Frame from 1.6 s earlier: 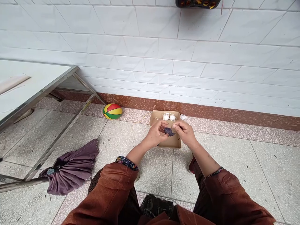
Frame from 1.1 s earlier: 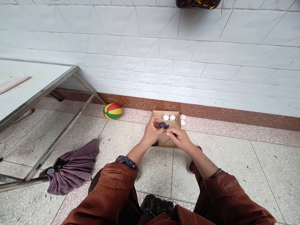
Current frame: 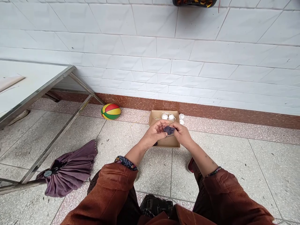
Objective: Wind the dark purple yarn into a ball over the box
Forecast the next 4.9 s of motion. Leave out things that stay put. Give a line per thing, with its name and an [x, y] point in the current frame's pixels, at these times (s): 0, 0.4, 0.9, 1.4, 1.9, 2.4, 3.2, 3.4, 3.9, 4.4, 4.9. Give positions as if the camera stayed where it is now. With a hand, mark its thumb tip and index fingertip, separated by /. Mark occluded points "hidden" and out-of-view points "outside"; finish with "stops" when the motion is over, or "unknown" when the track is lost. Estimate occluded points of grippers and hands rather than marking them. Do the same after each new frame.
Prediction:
dark purple yarn ball: [169, 130] [163, 125] [170, 131] [165, 129] [162, 123] [172, 139] [170, 133] [168, 129] [167, 132] [161, 124] [162, 123]
left hand: [168, 135]/[169, 124] [165, 128]/[162, 122] [169, 136]/[167, 129] [169, 134]/[166, 128] [164, 127]/[160, 122] [170, 144]/[173, 136] [169, 138]/[169, 131] [168, 134]/[165, 126] [166, 137]/[168, 131] [162, 128]/[159, 122] [163, 127]/[159, 121]
right hand: [170, 127]/[169, 130] [165, 134]/[165, 136] [171, 126]/[171, 129] [170, 128]/[169, 131] [164, 136]/[164, 138] [178, 119]/[178, 123] [173, 126]/[172, 129] [169, 129]/[169, 132] [174, 125]/[173, 128] [165, 135]/[165, 139] [164, 134]/[165, 138]

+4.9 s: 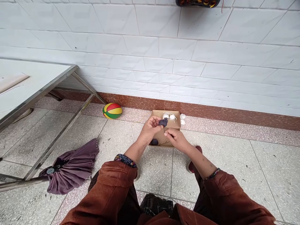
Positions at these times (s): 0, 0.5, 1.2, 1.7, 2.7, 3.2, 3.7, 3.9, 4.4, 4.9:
dark purple yarn ball: [163, 122] [169, 130] [171, 134] [164, 126] [170, 133] [164, 125] [168, 129] [164, 124] [169, 133] [161, 123]
left hand: [164, 127]/[160, 121] [168, 135]/[167, 127] [169, 139]/[171, 132] [165, 131]/[164, 125] [169, 139]/[169, 132] [166, 130]/[163, 124] [168, 134]/[168, 126] [164, 129]/[163, 122] [169, 139]/[170, 131] [163, 128]/[161, 122]
right hand: [165, 134]/[166, 138] [172, 126]/[172, 130] [175, 124]/[174, 127] [168, 134]/[167, 135] [175, 126]/[174, 128] [166, 136]/[165, 139] [171, 127]/[171, 131] [165, 134]/[165, 137] [173, 126]/[173, 129] [164, 137]/[163, 139]

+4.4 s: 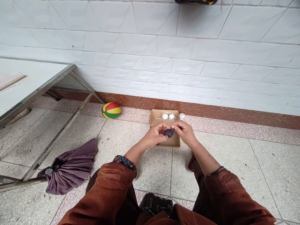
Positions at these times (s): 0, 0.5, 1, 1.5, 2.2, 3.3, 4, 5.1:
dark purple yarn ball: [169, 133] [161, 123] [169, 132] [163, 127] [162, 124] [165, 127] [161, 123] [165, 130]
left hand: [168, 139]/[169, 131] [162, 128]/[160, 121] [168, 138]/[168, 128] [163, 131]/[163, 125] [163, 129]/[161, 123] [167, 132]/[164, 126] [163, 127]/[159, 120] [167, 135]/[165, 123]
right hand: [172, 125]/[172, 129] [163, 136]/[162, 139] [172, 126]/[171, 129] [167, 135]/[166, 137] [163, 137]/[163, 140] [171, 131]/[169, 132] [162, 138]/[162, 141] [169, 131]/[167, 133]

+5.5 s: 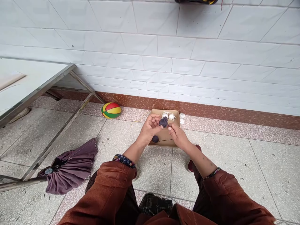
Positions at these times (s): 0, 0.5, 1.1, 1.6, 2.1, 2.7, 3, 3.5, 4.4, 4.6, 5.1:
dark purple yarn ball: [164, 122] [160, 123] [163, 124] [170, 132] [161, 123] [164, 125] [162, 126] [165, 126] [163, 124] [161, 124] [170, 131]
left hand: [164, 127]/[159, 117] [161, 126]/[156, 119] [164, 128]/[159, 119] [168, 138]/[168, 124] [163, 127]/[157, 118] [164, 130]/[161, 120] [164, 130]/[159, 120] [165, 131]/[162, 120] [164, 128]/[160, 118] [163, 128]/[160, 122] [169, 136]/[168, 126]
right hand: [168, 128]/[166, 129] [166, 140]/[163, 140] [165, 134]/[163, 136] [175, 123]/[174, 127] [161, 141]/[161, 143] [166, 132]/[165, 135] [163, 139]/[161, 140] [168, 130]/[167, 133] [166, 132]/[166, 135] [165, 137]/[164, 140] [173, 126]/[172, 129]

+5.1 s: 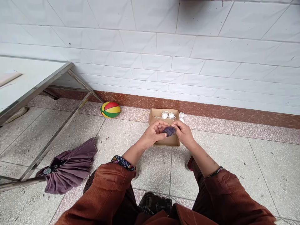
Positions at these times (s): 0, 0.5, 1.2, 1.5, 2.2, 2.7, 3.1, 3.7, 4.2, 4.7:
dark purple yarn ball: [169, 131] [158, 119] [169, 131] [163, 123] [167, 126] [167, 129] [162, 122] [171, 132] [161, 123] [166, 125]
left hand: [168, 136]/[167, 126] [158, 122]/[156, 117] [169, 137]/[167, 127] [164, 127]/[161, 120] [167, 130]/[164, 123] [169, 134]/[166, 127] [162, 125]/[159, 120] [170, 137]/[168, 129] [163, 127]/[159, 121] [165, 129]/[162, 123]
right hand: [172, 125]/[172, 129] [165, 132]/[163, 133] [171, 125]/[171, 128] [165, 131]/[163, 134] [168, 128]/[168, 131] [172, 125]/[170, 128] [162, 135]/[162, 138] [172, 124]/[171, 127] [167, 133]/[164, 134] [166, 129]/[165, 132]

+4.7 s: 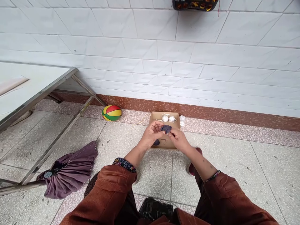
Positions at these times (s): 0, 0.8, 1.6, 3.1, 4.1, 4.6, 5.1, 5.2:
dark purple yarn ball: [166, 129] [164, 127] [167, 132] [170, 138] [168, 132] [162, 128] [168, 134] [167, 132]
left hand: [166, 133]/[162, 126] [164, 131]/[161, 126] [166, 136]/[163, 128] [169, 143]/[167, 132] [167, 136]/[167, 128] [164, 129]/[162, 126] [168, 138]/[167, 127] [167, 135]/[165, 129]
right hand: [167, 132]/[166, 135] [165, 134]/[164, 137] [168, 133]/[166, 135] [173, 128]/[172, 131] [171, 128]/[170, 131] [167, 136]/[165, 138] [171, 128]/[171, 132] [170, 130]/[169, 133]

